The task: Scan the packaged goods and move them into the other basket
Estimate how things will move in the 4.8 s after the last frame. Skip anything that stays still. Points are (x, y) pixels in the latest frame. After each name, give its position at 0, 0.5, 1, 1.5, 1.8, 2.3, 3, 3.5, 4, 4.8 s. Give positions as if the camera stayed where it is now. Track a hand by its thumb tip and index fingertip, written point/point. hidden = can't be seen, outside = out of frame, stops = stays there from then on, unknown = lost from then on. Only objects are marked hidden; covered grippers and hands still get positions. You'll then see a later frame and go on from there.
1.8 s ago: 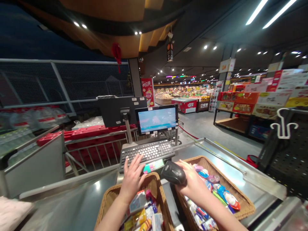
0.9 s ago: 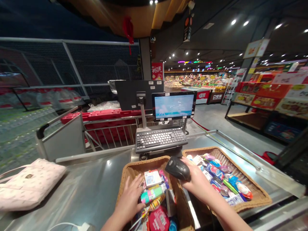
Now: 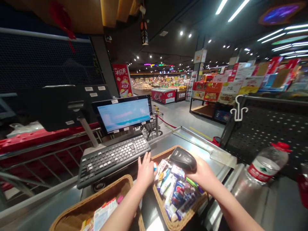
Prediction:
black barcode scanner: (183, 159) (186, 152) (184, 152) (184, 153) (181, 152) (169, 154) (145, 167) (140, 173) (125, 192) outside
white egg-shaped lollipop: hidden (157, 165) (156, 166) (158, 161) (155, 154) (141, 149) (115, 156) (110, 160) (94, 186) outside
left hand: (157, 171)/(154, 165) (157, 166)/(156, 165) (157, 167)/(155, 165) (151, 161)/(153, 165) (147, 155)/(149, 158) (132, 152)/(134, 155) (102, 161)/(108, 164) (95, 167)/(102, 170) (77, 194)/(83, 198) outside
right hand: (184, 169)/(181, 154) (188, 160)/(183, 147) (187, 160)/(181, 147) (187, 162)/(181, 150) (183, 161)/(178, 150) (173, 164)/(167, 150) (153, 179)/(141, 164) (147, 185)/(136, 168) (135, 204)/(120, 195) outside

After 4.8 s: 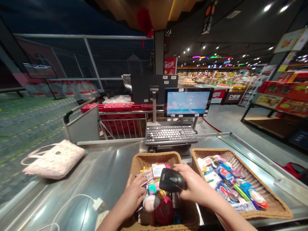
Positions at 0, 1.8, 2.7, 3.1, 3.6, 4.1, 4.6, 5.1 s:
black barcode scanner: (172, 180) (254, 159) (239, 147) (222, 147) (205, 153) (197, 160) (188, 167) (177, 175)
pink and cream round candy pack: hidden hidden (207, 134) (193, 129) (180, 134) (172, 139) (159, 153) (152, 189)
right hand: (181, 191)/(170, 176) (260, 171)/(248, 151) (243, 156)/(238, 141) (229, 158)/(219, 143) (214, 167)/(203, 152) (204, 174)/(195, 159) (196, 181)/(185, 168) (186, 189)/(178, 182)

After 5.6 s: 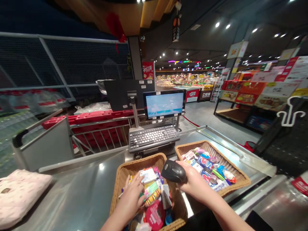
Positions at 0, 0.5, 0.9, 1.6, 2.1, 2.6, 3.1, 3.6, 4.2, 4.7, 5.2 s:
black barcode scanner: (174, 171) (216, 152) (223, 145) (221, 143) (222, 144) (222, 140) (213, 134) (198, 139) (189, 144) (184, 149) (175, 158)
flat pink and yellow stick pack: hidden hidden hidden (192, 155) (195, 156) (198, 145) (188, 133) (173, 131) (164, 133) (159, 138) (149, 151)
left hand: (144, 196)/(145, 196) (192, 159)/(187, 155) (192, 158)/(191, 152) (192, 163)/(188, 155) (195, 162)/(189, 154) (194, 148)/(192, 146) (184, 138)/(181, 136) (168, 136)/(166, 135) (159, 139)/(157, 136) (155, 143)/(153, 141) (142, 158)/(141, 156)
right hand: (182, 182)/(172, 173) (220, 161)/(212, 147) (228, 153)/(220, 144) (225, 150)/(218, 139) (226, 152)/(219, 139) (225, 148)/(219, 137) (215, 142)/(211, 132) (202, 147)/(195, 137) (196, 154)/(186, 145) (191, 159)/(182, 148) (181, 169)/(173, 161)

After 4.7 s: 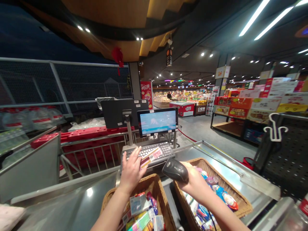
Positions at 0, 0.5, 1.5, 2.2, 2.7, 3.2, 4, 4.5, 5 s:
black barcode scanner: (175, 170) (166, 181) (170, 192) (216, 168) (215, 162) (216, 163) (187, 162) (172, 170) (166, 174)
flat pink and yellow stick pack: (151, 157) (140, 172) (134, 206) hidden hidden hidden hidden hidden hidden
yellow lollipop: hidden hidden hidden hidden (184, 175) (189, 168) (165, 155) (150, 159) (143, 163)
left hand: (146, 164)/(144, 161) (133, 182)/(131, 179) (135, 204)/(136, 200) (189, 182)/(187, 177) (187, 184)/(187, 181) (185, 172)/(186, 174) (158, 161)/(158, 166) (144, 166)/(144, 173) (135, 172)/(136, 178)
right hand: (182, 181)/(173, 169) (172, 194)/(164, 185) (178, 205)/(168, 196) (221, 179)/(215, 171) (219, 170)/(213, 163) (219, 172)/(214, 166) (192, 171)/(184, 161) (181, 180)/(173, 174) (173, 185)/(166, 178)

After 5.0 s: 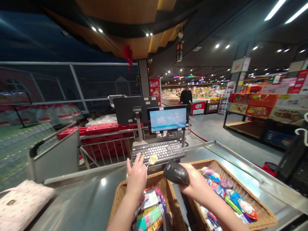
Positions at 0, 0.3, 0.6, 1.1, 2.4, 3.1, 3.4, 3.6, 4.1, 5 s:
black barcode scanner: (177, 173) (175, 176) (177, 179) (183, 187) (245, 174) (252, 173) (252, 173) (255, 175) (250, 173) (199, 159)
yellow lollipop: (153, 160) (151, 161) (151, 172) (162, 201) hidden hidden hidden hidden hidden hidden
blue candy stick pack: hidden hidden hidden hidden hidden hidden hidden (218, 184) (216, 173) (178, 150)
left hand: (145, 168)/(146, 173) (143, 170)/(144, 175) (142, 182)/(145, 185) (154, 199)/(157, 202) (215, 179)/(218, 178) (210, 179)/(211, 177) (214, 185)/(213, 178) (213, 182)/(214, 181) (209, 172)/(211, 170) (172, 154)/(173, 154)
right hand: (184, 184)/(177, 177) (183, 187)/(176, 183) (185, 192)/(176, 182) (192, 201)/(183, 191) (253, 187)/(242, 175) (260, 185)/(249, 173) (261, 186)/(250, 173) (263, 188)/(252, 174) (258, 185)/(245, 171) (206, 169)/(198, 159)

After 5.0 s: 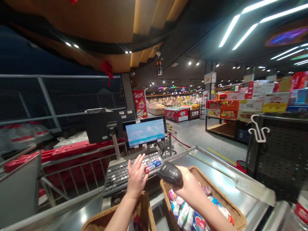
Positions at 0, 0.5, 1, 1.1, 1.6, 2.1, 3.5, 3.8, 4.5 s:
black barcode scanner: (170, 174) (155, 185) (148, 195) (148, 198) (142, 210) (128, 227) (219, 182) (214, 178) (203, 177)
blue candy stick pack: (153, 166) (136, 174) (128, 182) (127, 184) (122, 209) outside hidden hidden hidden
pink and purple candy stick pack: hidden hidden hidden hidden hidden hidden (191, 178) (190, 178) (178, 176)
left hand: (146, 172)/(148, 171) (127, 182)/(130, 181) (119, 191)/(122, 189) (117, 193)/(121, 191) (109, 219)/(114, 215) outside (195, 203)/(198, 200) (193, 196)/(197, 195) (172, 166)/(174, 169)
right hand: (176, 185)/(170, 174) (161, 197)/(155, 188) (154, 211)/(149, 202) (153, 212)/(148, 203) (147, 227)/(143, 223) outside (225, 196)/(217, 187) (221, 191)/(213, 183) (207, 188)/(199, 175)

